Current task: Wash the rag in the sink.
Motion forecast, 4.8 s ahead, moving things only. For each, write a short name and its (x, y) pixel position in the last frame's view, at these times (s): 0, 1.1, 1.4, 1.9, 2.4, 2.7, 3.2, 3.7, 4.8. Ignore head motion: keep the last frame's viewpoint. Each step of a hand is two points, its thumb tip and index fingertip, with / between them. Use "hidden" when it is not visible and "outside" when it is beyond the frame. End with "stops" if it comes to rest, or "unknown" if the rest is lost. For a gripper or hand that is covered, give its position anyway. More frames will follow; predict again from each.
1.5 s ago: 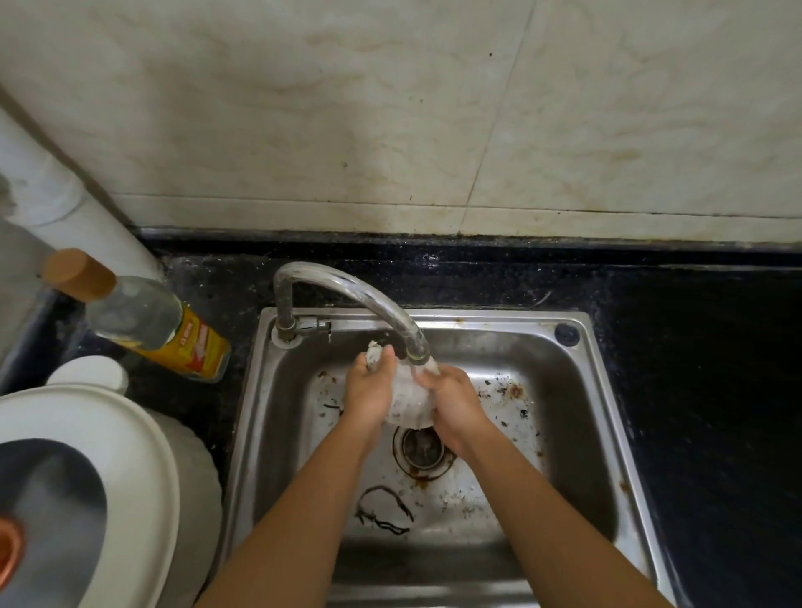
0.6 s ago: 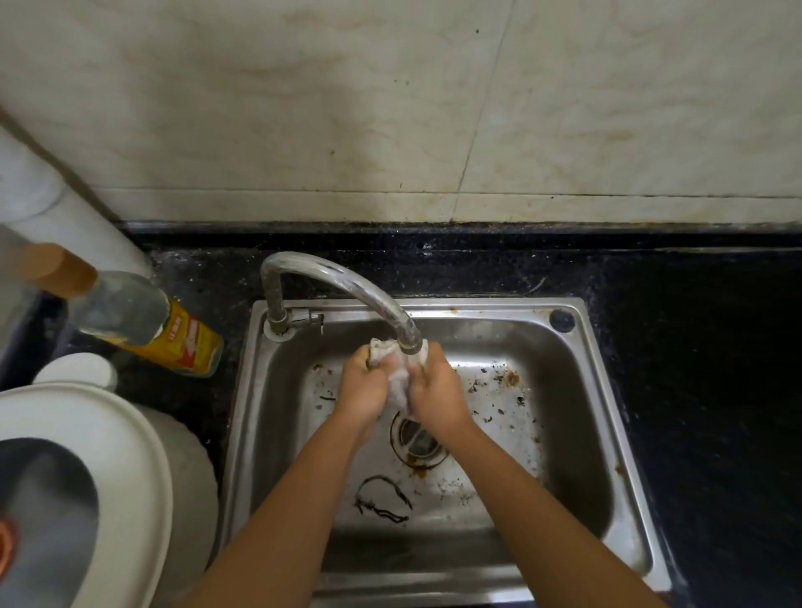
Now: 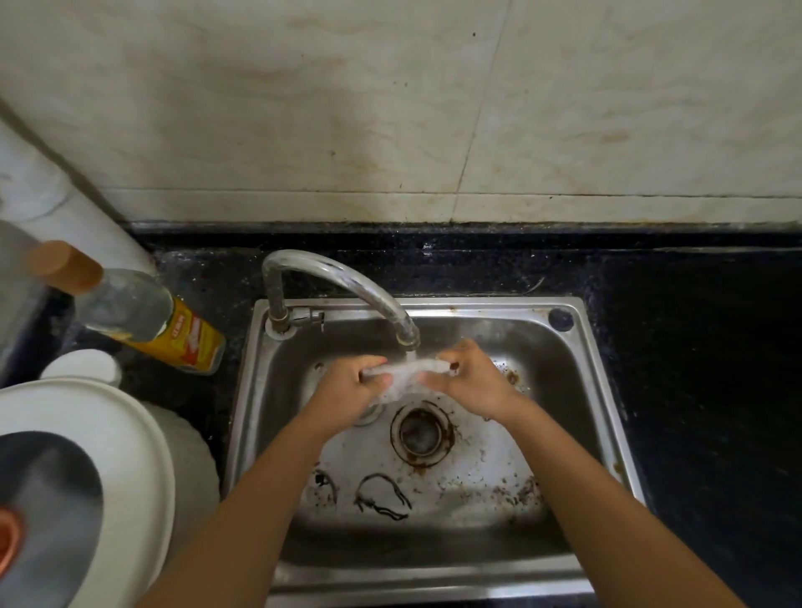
white rag: (406, 375) (406, 383) (398, 364) (407, 368) (407, 376) (410, 370) (405, 367) (394, 362) (413, 367)
left hand: (390, 370)/(393, 357) (396, 352)/(417, 365) (381, 351)/(394, 352) (397, 360)/(403, 357) (397, 334)/(417, 371) (398, 349)/(415, 369) (396, 367)/(399, 361) (381, 336)/(409, 357) (385, 320)/(396, 347)
right hand: (418, 371)/(422, 373) (411, 345)/(410, 379) (414, 360)/(404, 348) (418, 345)/(417, 354) (413, 338)/(412, 366) (416, 323)/(417, 370) (420, 376)/(415, 348) (403, 344)/(406, 349) (423, 340)/(408, 350)

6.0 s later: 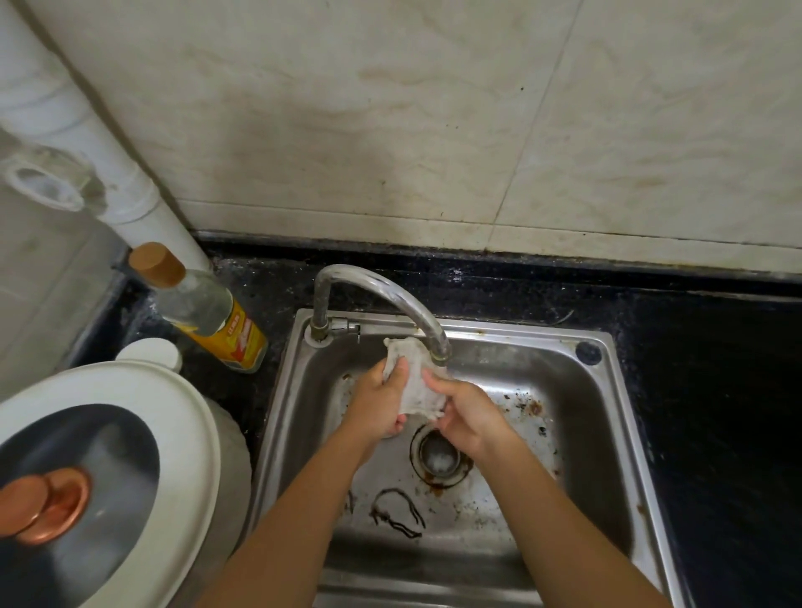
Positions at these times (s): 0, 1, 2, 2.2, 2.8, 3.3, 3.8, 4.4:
white rag: (415, 379) (421, 403) (409, 367) (409, 365) (420, 383) (425, 395) (420, 381) (427, 381)
left hand: (405, 356)/(418, 365) (406, 393)/(413, 381) (389, 356)/(396, 359) (385, 342)/(396, 349) (410, 358)/(401, 359) (405, 338)/(418, 375) (371, 359)/(359, 347) (355, 333)/(360, 322)
right hand: (415, 375)/(406, 376) (429, 364)/(427, 382) (417, 370)/(411, 359) (426, 356)/(424, 367) (424, 367)/(428, 364) (434, 356)/(421, 367) (420, 374)/(420, 363) (426, 371)/(427, 357)

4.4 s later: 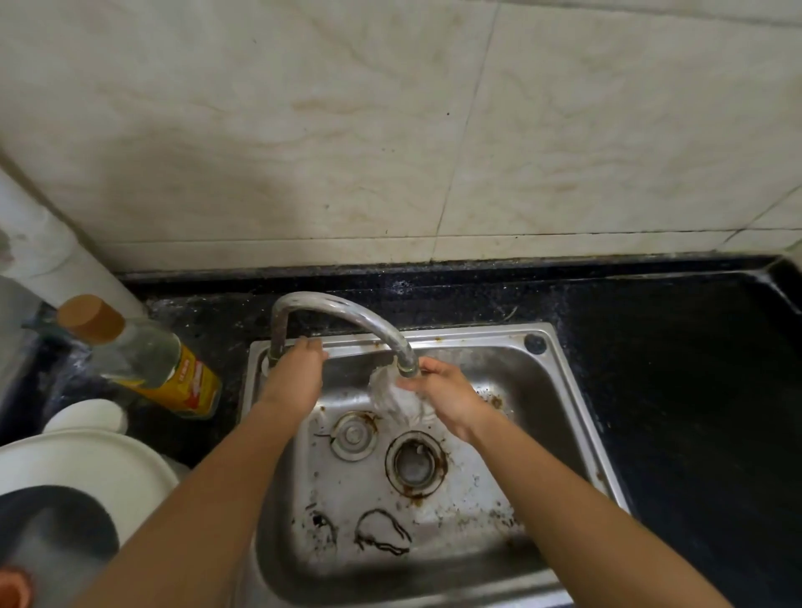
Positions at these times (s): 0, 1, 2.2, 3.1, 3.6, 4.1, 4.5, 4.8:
white rag: (396, 395) (429, 422) (457, 391) (473, 361) (479, 382) (488, 357) (459, 338) (475, 330)
left hand: (316, 359)/(319, 347) (462, 455)/(459, 441) (446, 415)/(431, 410) (451, 341)/(433, 355) (459, 350)/(437, 356) (478, 350)/(458, 358) (442, 305)/(447, 333) (478, 314)/(448, 296)
right hand: (394, 385)/(393, 371) (445, 393)/(436, 392) (479, 411)/(467, 411) (483, 376)/(506, 387) (479, 428)/(529, 428) (492, 329)/(495, 366) (493, 350)/(494, 340) (499, 317)/(502, 318)

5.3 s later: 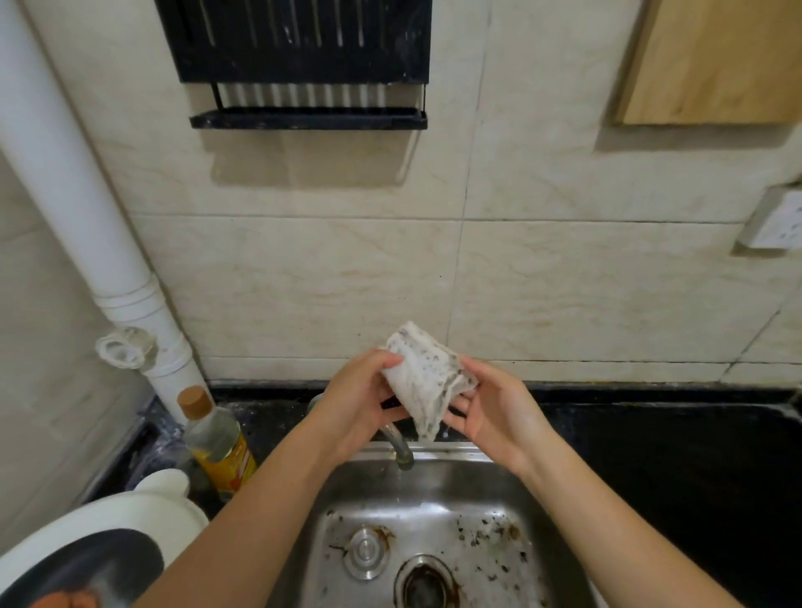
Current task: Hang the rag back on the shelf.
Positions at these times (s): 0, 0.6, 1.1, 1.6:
white rag: (425, 376) (388, 187) (343, 98) (345, 111)
left hand: (405, 361)/(416, 348) (347, 147)/(350, 165) (320, 61)/(301, 52) (359, 136)/(348, 103)
right hand: (450, 362)/(427, 360) (417, 175)/(426, 197) (372, 94)/(394, 137) (365, 145)/(365, 131)

